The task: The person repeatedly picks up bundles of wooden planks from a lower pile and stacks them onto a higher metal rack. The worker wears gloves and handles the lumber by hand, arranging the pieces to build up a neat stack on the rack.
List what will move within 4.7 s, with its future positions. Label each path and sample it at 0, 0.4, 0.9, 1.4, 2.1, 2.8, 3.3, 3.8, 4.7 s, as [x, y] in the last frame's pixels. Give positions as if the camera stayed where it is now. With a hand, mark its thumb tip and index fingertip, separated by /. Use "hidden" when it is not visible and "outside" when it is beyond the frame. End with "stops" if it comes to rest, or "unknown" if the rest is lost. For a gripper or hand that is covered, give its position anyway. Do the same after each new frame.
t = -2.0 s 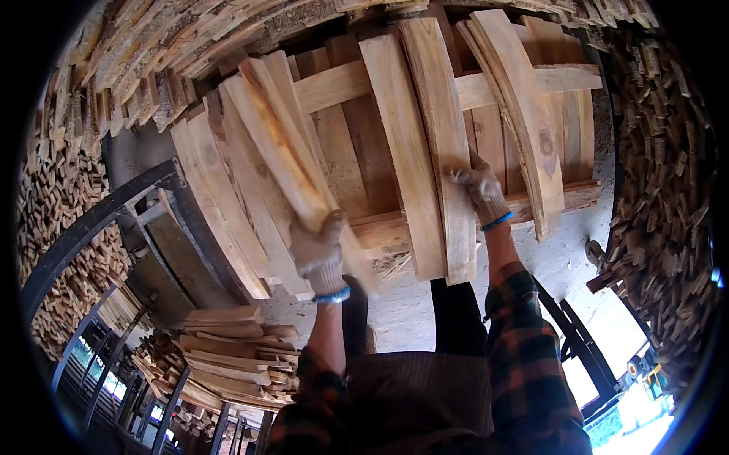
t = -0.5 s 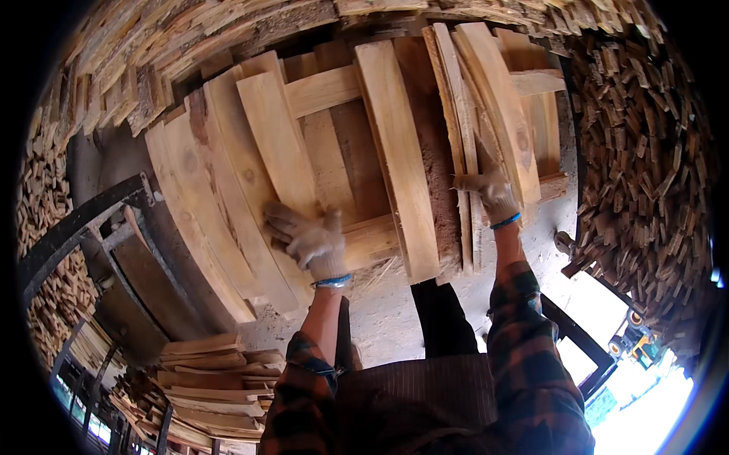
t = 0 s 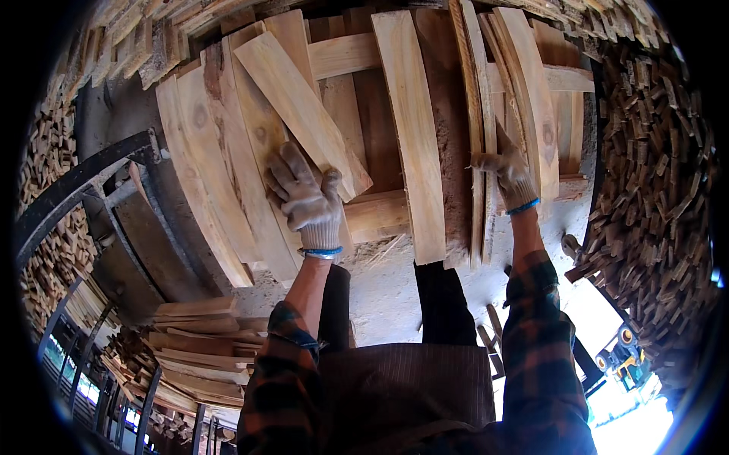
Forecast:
long pale plank: [413, 136] [413, 136] [413, 136] [399, 129] [341, 125] stops
small bunch of planks: [478, 131] [482, 126] [483, 122] [482, 115] [434, 115] [419, 104] [418, 104] [415, 122] [415, 122]
small stack of knotted planks: [530, 105] [530, 105] [530, 105] [530, 105] [530, 105] [530, 105] [530, 105] [517, 103] [451, 109]
left hand: [342, 167]/[290, 147] [343, 158]/[291, 134] [351, 164]/[312, 137] [385, 143]/[388, 141] [287, 157]/[237, 142] [286, 153]/[236, 138] [288, 153]/[239, 138] [269, 155]/[224, 139] [280, 155]/[231, 144]
right hand: [484, 160]/[488, 115] [485, 157]/[484, 122] [476, 163]/[491, 118] [484, 166]/[482, 131] [452, 163]/[437, 121] [399, 149]/[431, 93] [417, 136]/[442, 115] [525, 132]/[518, 122] [446, 130]/[442, 128]

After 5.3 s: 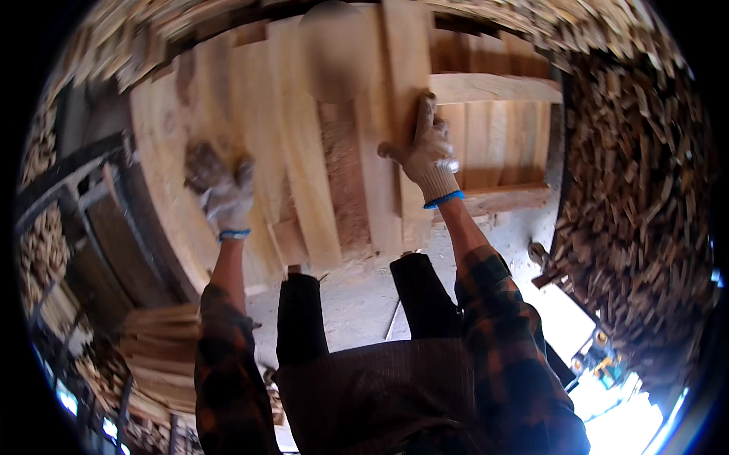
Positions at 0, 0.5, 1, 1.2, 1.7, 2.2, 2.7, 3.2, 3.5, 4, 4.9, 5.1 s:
narrow wooden slat: hidden [260, 314] [292, 275] [275, 276] [243, 134] hidden hidden hidden hidden hidden hidden hidden
bundle of rough wide planks: hidden hidden hidden hidden hidden hidden [172, 365] [172, 367] [171, 361] [172, 365] [186, 374] [207, 356]
left hand: [254, 158]/[210, 140] [297, 299]/[296, 285] [275, 263]/[272, 266] [246, 274]/[254, 258] [315, 219]/[266, 203] [347, 196]/[287, 168] [217, 401]/[225, 405] [222, 394]/[232, 391] [222, 387]/[228, 380] [219, 389]/[227, 374] [240, 401]/[243, 382] [251, 396]/[250, 371]
right hand: [397, 140]/[440, 102] [322, 323]/[293, 297] [320, 251]/[312, 227] [310, 254]/[306, 228] [458, 212]/[459, 183] [452, 146]/[454, 112] [200, 329]/[203, 307] [205, 352]/[206, 331] [194, 328]/[187, 315] [186, 340]/[173, 319] [207, 384]/[208, 352] [240, 382]/[235, 347]

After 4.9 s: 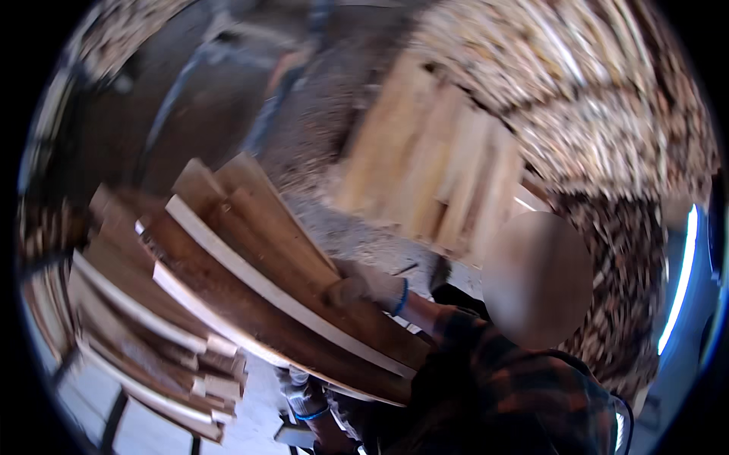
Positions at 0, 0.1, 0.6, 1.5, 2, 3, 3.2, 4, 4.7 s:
bundle of rough wide planks: [279, 284] [370, 255] [523, 226] [499, 231] [496, 233] [505, 226] [506, 224] [489, 227] [499, 228]
bark-edged plank: hidden hidden hidden hidden hidden [554, 229] [550, 226] [551, 252] [548, 245]
left hand: [297, 366]/[286, 351] [357, 343]/[334, 326] [510, 235]/[496, 225] [490, 227]/[487, 221] [486, 232]/[485, 228] [504, 230]/[496, 225] [509, 225]/[499, 221] [504, 228]/[496, 219] [517, 230]/[508, 220]
right hand: [334, 299]/[318, 274] [429, 282]/[408, 261] [538, 235]/[551, 236] [531, 248]/[528, 242] [527, 247]/[524, 245] [534, 237]/[547, 233] [527, 239]/[544, 234] [547, 247]/[544, 246] [521, 230]/[534, 224]

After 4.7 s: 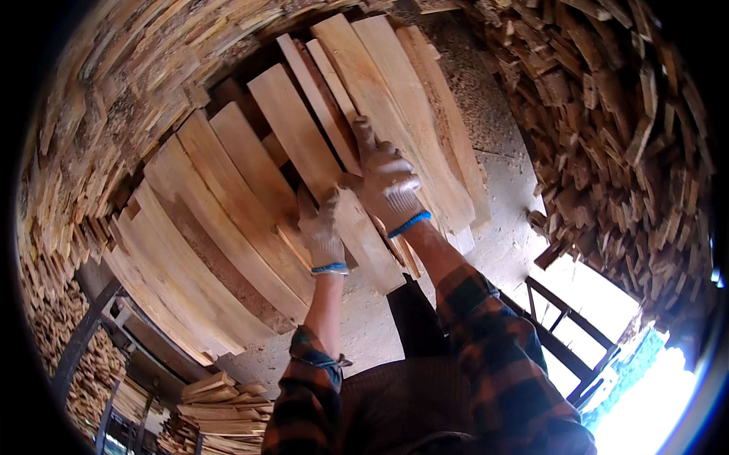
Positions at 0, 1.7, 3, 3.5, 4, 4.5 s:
bundle of rough wide planks: [353, 159] [322, 172] [322, 172] [322, 172] hidden hidden
yellowish plank: [339, 97] [455, 110] [415, 100] [421, 115] stops
reddish-brown plank: hidden hidden hidden hidden [205, 420] [205, 397]
left hand: [332, 194]/[317, 180] [269, 227]/[227, 221] [269, 225]/[226, 222] [255, 235]/[221, 231] [261, 431]/[263, 436] [245, 415]/[243, 423]
right hand: [342, 183]/[368, 124] [473, 126]/[464, 116] [434, 130]/[439, 105] [363, 171]/[366, 129] [237, 383]/[221, 371] [262, 378]/[255, 369]

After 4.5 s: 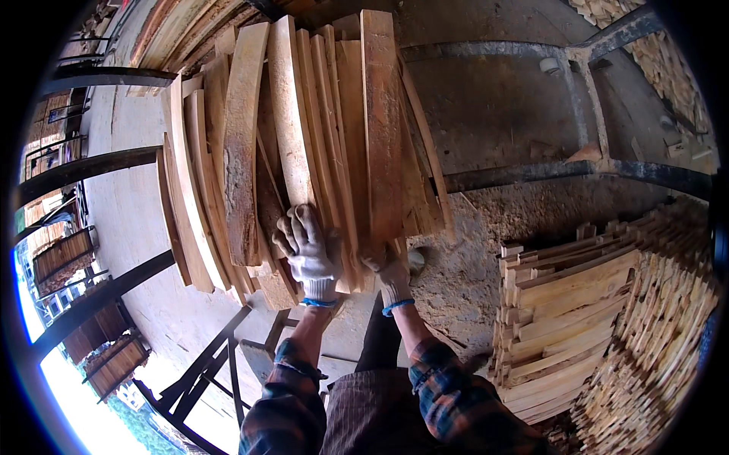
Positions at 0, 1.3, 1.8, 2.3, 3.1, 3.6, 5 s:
bundle of narrow planks: [319, 159] [337, 219] [367, 279] [382, 336] [604, 369] [590, 396] [541, 353]
smooth light plank: hidden hidden hidden hidden hidden [584, 413] [546, 415]
reddish-brown plank: [382, 125] [409, 132] stops
left hand: [336, 225]/[305, 200] [308, 308]/[304, 296] [352, 353]/[350, 334] [352, 330]/[328, 304] [552, 335]/[564, 315] [561, 390]/[568, 374] [538, 370]/[546, 357]
right hand: [379, 251]/[388, 235] [365, 294]/[359, 292] [385, 304]/[384, 272] [383, 320]/[365, 303] [567, 419]/[602, 399] [559, 408]/[558, 389] [526, 407]/[526, 399]

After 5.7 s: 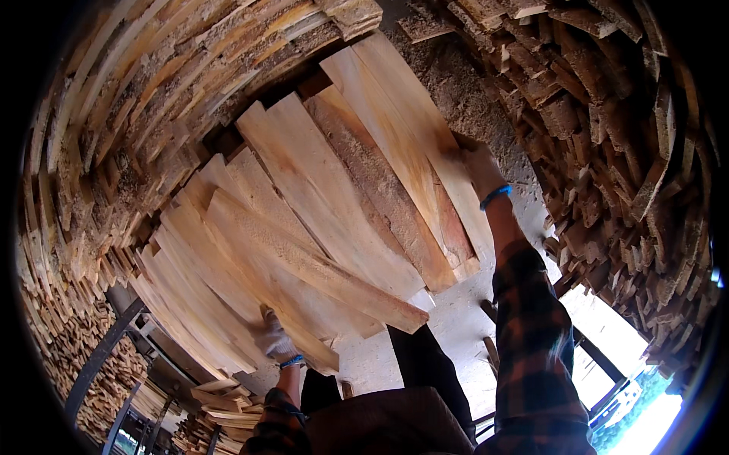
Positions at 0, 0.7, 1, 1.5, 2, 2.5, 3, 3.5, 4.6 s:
bundle of narrow planks: [268, 279] [248, 292] [250, 305] hidden hidden hidden hidden hidden hidden
smooth light plank: [435, 131] [357, 199] [357, 199] [357, 199] hidden hidden hidden hidden hidden
sawdusty tan plank: [313, 264] [280, 272] [260, 267] hidden hidden hidden hidden hidden hidden
pair of pale slats: hidden hidden hidden [181, 346] [162, 284] stops
narrow pale slat: hidden hidden hidden [224, 372] [249, 372] [219, 386] [197, 387] [224, 410] [271, 389]
reddish-brown plank: [215, 395] [215, 395] [215, 395] [215, 395] [215, 395] [215, 395] [213, 396] [219, 415] [263, 400]
left hand: [273, 310]/[252, 316] [270, 318]/[266, 310] [280, 348]/[278, 329] [259, 386]/[254, 383] [258, 367]/[259, 365] [233, 391]/[233, 381] [238, 392]/[235, 405] [246, 428]/[252, 425] [268, 382]/[274, 373]
right hand: [449, 152]/[447, 135] [301, 307]/[299, 257] [248, 322]/[259, 281] [217, 353]/[194, 309] [185, 266]/[161, 256] [244, 400]/[226, 376] [214, 399]/[201, 382] [225, 379]/[207, 376] [295, 403]/[277, 376]

